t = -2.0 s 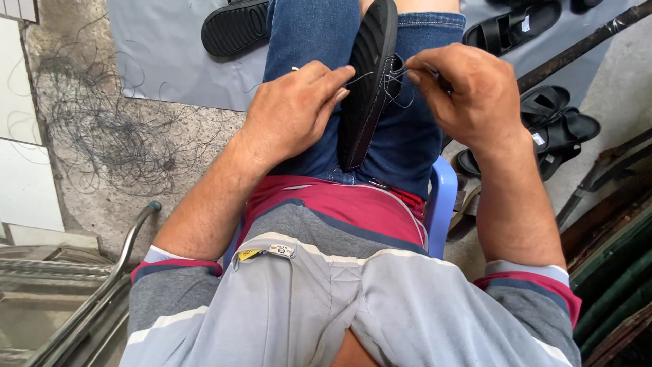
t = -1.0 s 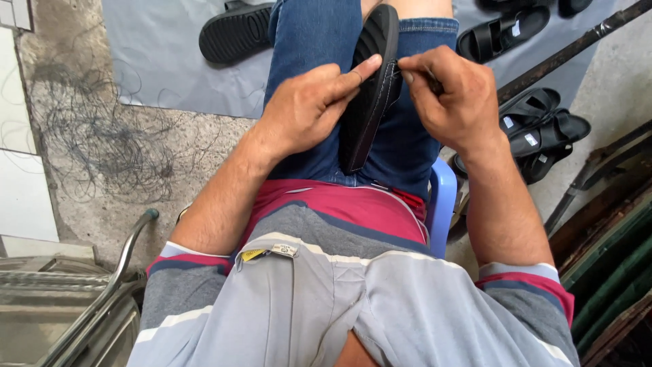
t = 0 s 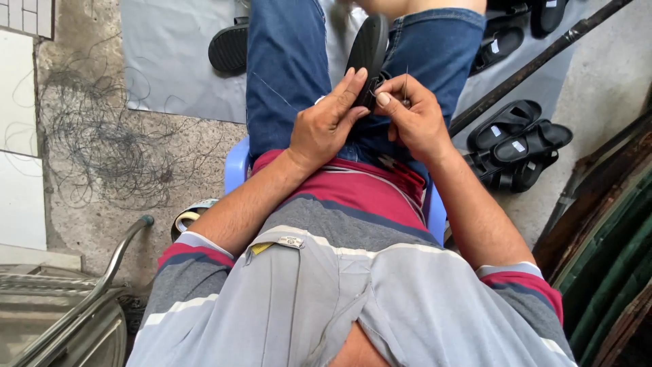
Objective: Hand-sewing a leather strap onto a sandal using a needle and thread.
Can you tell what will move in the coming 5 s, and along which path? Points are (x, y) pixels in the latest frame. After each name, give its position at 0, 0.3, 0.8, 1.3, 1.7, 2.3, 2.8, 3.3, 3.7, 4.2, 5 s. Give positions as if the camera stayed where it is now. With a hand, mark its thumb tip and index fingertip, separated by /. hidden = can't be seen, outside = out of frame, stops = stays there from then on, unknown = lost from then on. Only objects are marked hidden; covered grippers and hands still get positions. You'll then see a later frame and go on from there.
black sandal with white stitching: (367, 65) (366, 50) (369, 48) (369, 45) (368, 44) (370, 43) (371, 42) (373, 48) (368, 40) (371, 41) (376, 26)
sewing awl: (404, 98) (408, 76) (401, 61) (393, 46) (392, 48) (392, 48) (391, 48) (403, 47) (387, 38) (386, 40) (433, 45)
white sewing thread: (375, 93) (372, 66) (382, 53) (379, 43) (379, 43) (379, 43) (379, 43) (366, 47) (357, 50) (369, 39) (410, 42)
left hand: (365, 108)/(362, 74) (357, 86)/(356, 52) (318, 49)/(316, 15) (364, 60)/(378, 17) (364, 60)/(378, 16) (369, 60)/(380, 13) (377, 60)/(385, 14) (383, 63)/(386, 9) (336, 67)/(338, 65) (359, 49)/(359, 14) (391, 52)/(396, 28)
right hand: (381, 93)/(381, 93) (384, 72)/(383, 72) (440, 63)/(427, 38) (409, 52)/(387, 39) (409, 57)/(385, 41) (410, 58)/(386, 42) (409, 54)/(390, 42) (396, 39)/(393, 36) (396, 41)/(386, 31) (397, 43)/(387, 33) (445, 54)/(428, 23)

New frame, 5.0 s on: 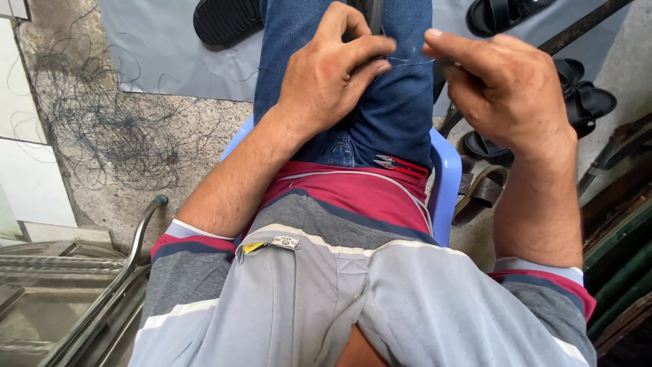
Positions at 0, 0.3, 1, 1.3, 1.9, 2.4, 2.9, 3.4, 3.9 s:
black sandal with white stitching: (365, 36) (363, 51) (360, 53) (356, 53) (356, 53) (354, 51) (356, 52) stops
sewing awl: (436, 59) (421, 68) (398, 78) (453, 67) (417, 67) (405, 63) (423, 62) (385, 48) (385, 49)
white sewing thread: (405, 62) (375, 62) (371, 64) (371, 72) (374, 61) stops
left hand: (384, 68)/(389, 39) (366, 60)/(370, 53) (351, 84)/(357, 81) (340, 80)/(343, 60) (322, 78)/(339, 83) (351, 97)/(351, 36) (313, 60)/(330, 40) (353, 77)/(350, 10) (356, 74)/(362, 19)
right hand: (451, 68)/(430, 35) (387, 67)/(382, 61) (379, 86)/(381, 86) (443, 93)/(429, 95) (390, 59)/(391, 44) (397, 54)/(385, 45) (394, 72)/(395, 42) (411, 48)/(379, 41) (418, 44)/(380, 42)

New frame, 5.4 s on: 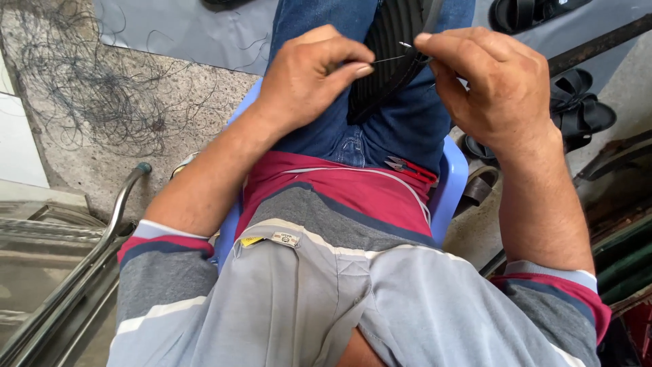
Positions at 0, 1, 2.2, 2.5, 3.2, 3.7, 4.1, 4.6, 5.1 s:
black sandal with white stitching: (392, 49) (402, 53) (403, 51) (406, 55) (411, 58) (397, 59) (395, 61) (395, 57) (395, 55)
sewing awl: (418, 49) hidden (445, 70) (442, 80) (504, 19) hidden hidden hidden (424, 67)
white sewing thread: (387, 59) hidden (427, 65) (417, 76) (449, 64) (419, 66) (418, 66) (434, 55) (456, 52)
left hand: (368, 67)/(369, 60) (380, 61)/(433, 5) (397, 86)/(401, 85) (389, 84)/(395, 59) (387, 109)/(412, 70) (385, 75)/(399, 35) (380, 67)/(404, 34) (261, 8)/outside (389, 77)/(412, 17)
right hand: (443, 51)/(426, 38) (456, 72)/(434, 27) (424, 65)/(436, 61) (420, 84)/(423, 81) (472, 18)/(458, 32) (460, 22)/(441, 45) (459, 26)/(453, 35) (529, 54)/(513, 40) (448, 77)/(419, 59)

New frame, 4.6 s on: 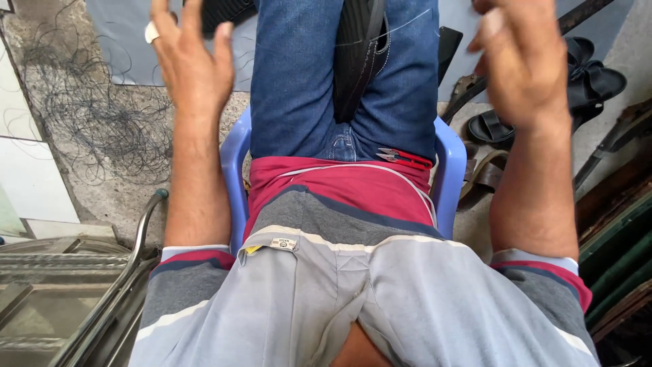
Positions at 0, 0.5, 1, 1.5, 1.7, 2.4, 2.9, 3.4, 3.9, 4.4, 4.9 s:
sewing awl: hidden (388, 51) (397, 43) (396, 49) (392, 50) (393, 48) (380, 43) (380, 44) (405, 49) (432, 54) (401, 48)
white sewing thread: (385, 35) (398, 26) (398, 26) (398, 26) (398, 26) (351, 39) (360, 44) (357, 44) (415, 34) (398, 36) (377, 40)
left hand: (230, 21)/(222, 5) (357, 66)/(365, 4) (376, 63)/(383, 3) (370, 65)/(378, 6) (369, 64)/(376, 6) (346, 53)/(345, 22) (347, 67)/(348, 61) (343, 61)/(362, 10) (380, 70)/(397, 10) (377, 42)/(379, 40) (358, 42)/(357, 39)
right hand: (485, 21)/(470, 11) (414, 57)/(381, 44) (422, 55)/(394, 36) (409, 49)/(390, 41) (407, 46)/(387, 42) (386, 50)/(384, 34) (391, 51)/(381, 29) (393, 57)/(378, 30) (483, 61)/(441, 25) (409, 40)/(414, 43) (386, 43)/(386, 35)

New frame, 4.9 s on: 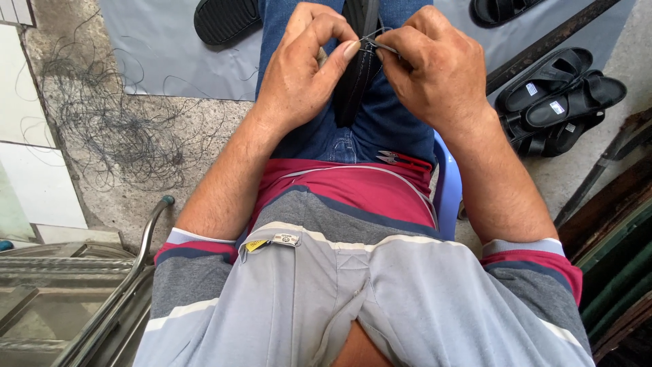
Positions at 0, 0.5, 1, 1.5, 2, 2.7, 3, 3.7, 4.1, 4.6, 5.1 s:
black sandal with white stitching: (358, 49) (358, 50) (357, 51) (359, 50) (367, 47) (370, 52) (370, 52) (368, 48) (366, 47) (421, 47) (422, 54)
sewing awl: (395, 53) (385, 101) (432, 26) (439, 75) (442, 86) (446, 99) (429, 71) (421, 67) (464, 61) (507, 87) (504, 86)
white sewing thread: (369, 42) (358, 58) (370, 52) (375, 51) (369, 50) (360, 49) (361, 51) (355, 71) (348, 46) (279, 72) (279, 72)
red thread snips: (403, 160) (403, 160) (403, 160) (403, 160) (405, 160) (415, 88) (399, 58) (396, 58) (437, 46) (477, 74) (479, 77)
left hand: (353, 46)/(352, 44) (268, 68)/(297, 88) (347, 70)/(354, 35) (281, 41)/(295, 46) (384, 71)/(391, 36) (356, 50)/(353, 60) (360, 52)/(357, 62) (366, 57)/(364, 64) (345, 38)/(335, 5) (415, 68)/(422, 59) (435, 75)/(438, 60)
right hand: (381, 49)/(381, 41) (362, 96)/(363, 92) (401, 36)/(404, 45) (408, 71)/(409, 66) (403, 168)/(404, 146) (418, 91)/(419, 79) (388, 66)/(397, 44) (380, 62)/(388, 48) (421, 53)/(434, 34) (462, 83)/(475, 64) (469, 87)/(478, 69)

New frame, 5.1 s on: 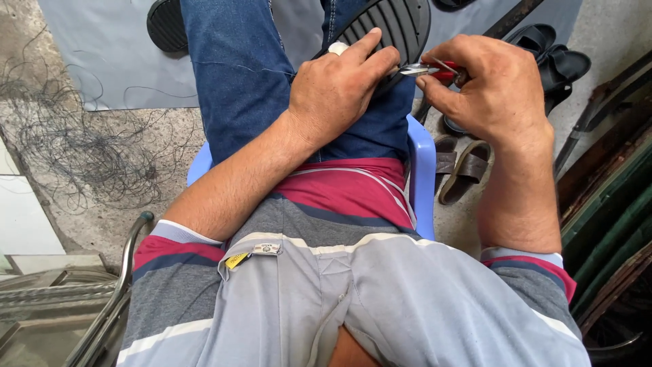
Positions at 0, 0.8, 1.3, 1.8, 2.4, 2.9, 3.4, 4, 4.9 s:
black sandal with white stitching: (373, 49) (372, 45) (367, 44) (363, 70) (310, 36) (301, 51) (307, 59) (304, 65) (307, 73)
sewing awl: (457, 75) (445, 67) (427, 123) (380, 117) (324, 111) (323, 141) (332, 129) (335, 129) (327, 120)
red thread snips: (430, 69) (426, 68) (397, 124) (363, 151) stops
left hand: (389, 70)/(390, 54) (394, 69)/(394, 54) (370, 29)/(364, 25) (358, 16)/(354, 25) (276, 82)/(273, 51) (296, 119)/(281, 84) (303, 124)/(291, 90) (302, 133)/(290, 95) (320, 140)/(296, 87)
right hand: (424, 79)/(431, 60) (422, 77)/(434, 53) (390, 131)/(394, 108) (425, 27)/outside (308, 112)/(310, 75) (302, 142)/(310, 113) (311, 143)/(320, 114) (312, 148)/(319, 116) (348, 123)/(324, 115)

